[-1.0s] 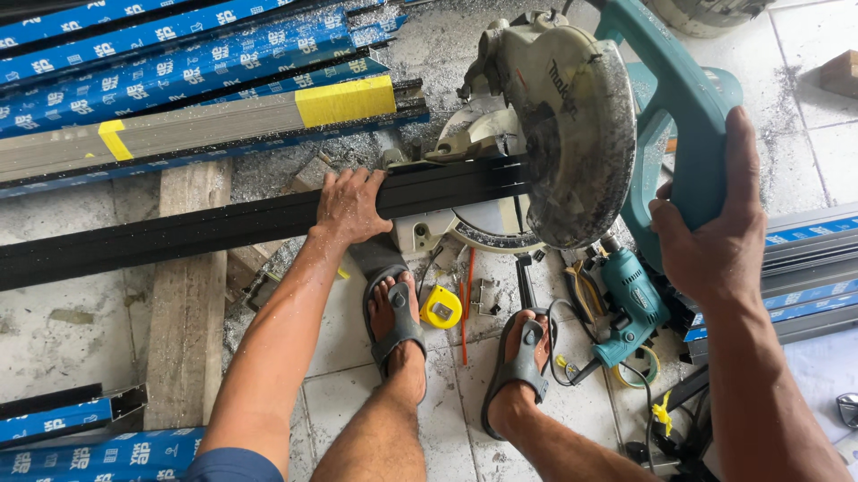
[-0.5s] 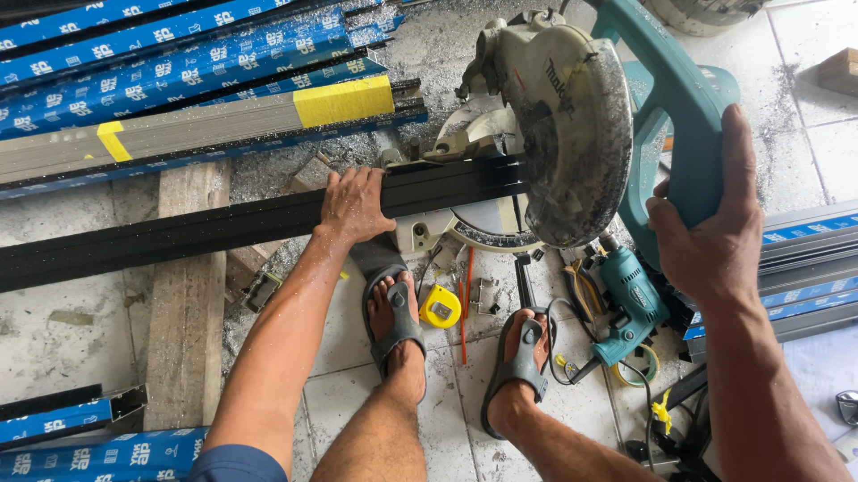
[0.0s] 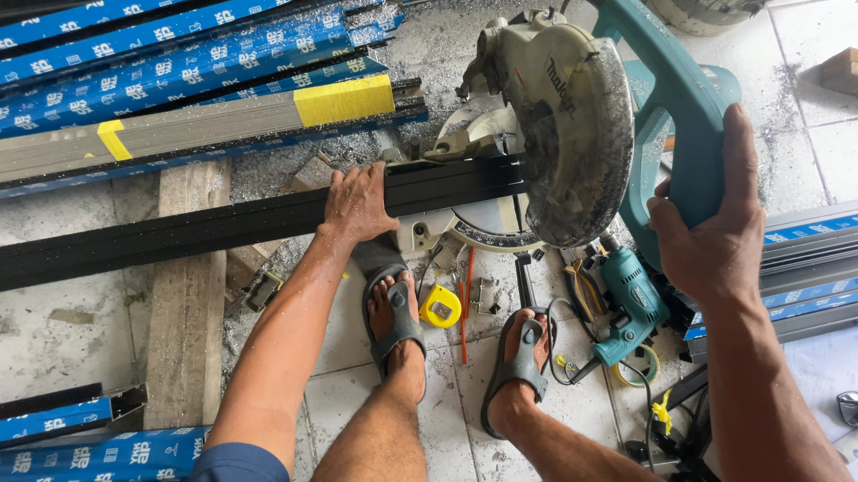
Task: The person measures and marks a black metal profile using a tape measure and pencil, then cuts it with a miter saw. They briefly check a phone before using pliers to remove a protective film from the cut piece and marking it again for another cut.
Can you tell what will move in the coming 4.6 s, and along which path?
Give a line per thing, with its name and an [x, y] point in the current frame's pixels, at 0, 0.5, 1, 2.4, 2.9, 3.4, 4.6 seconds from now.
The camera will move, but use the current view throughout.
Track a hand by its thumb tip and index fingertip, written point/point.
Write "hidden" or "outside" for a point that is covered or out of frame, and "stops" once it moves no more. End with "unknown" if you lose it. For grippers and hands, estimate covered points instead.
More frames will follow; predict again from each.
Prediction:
teal and silver miter saw: [576, 134] [578, 133] [578, 133] hidden hidden hidden [591, 105]
long black metal profile: [261, 220] [262, 219] [263, 219] [211, 232] [181, 234] [232, 222] [265, 219]
left hand: [404, 231]/[385, 167] [405, 230]/[388, 165] [409, 230]/[391, 155] [397, 223]/[385, 182] [381, 221]/[381, 176] [382, 230]/[379, 179] [389, 229]/[384, 171]

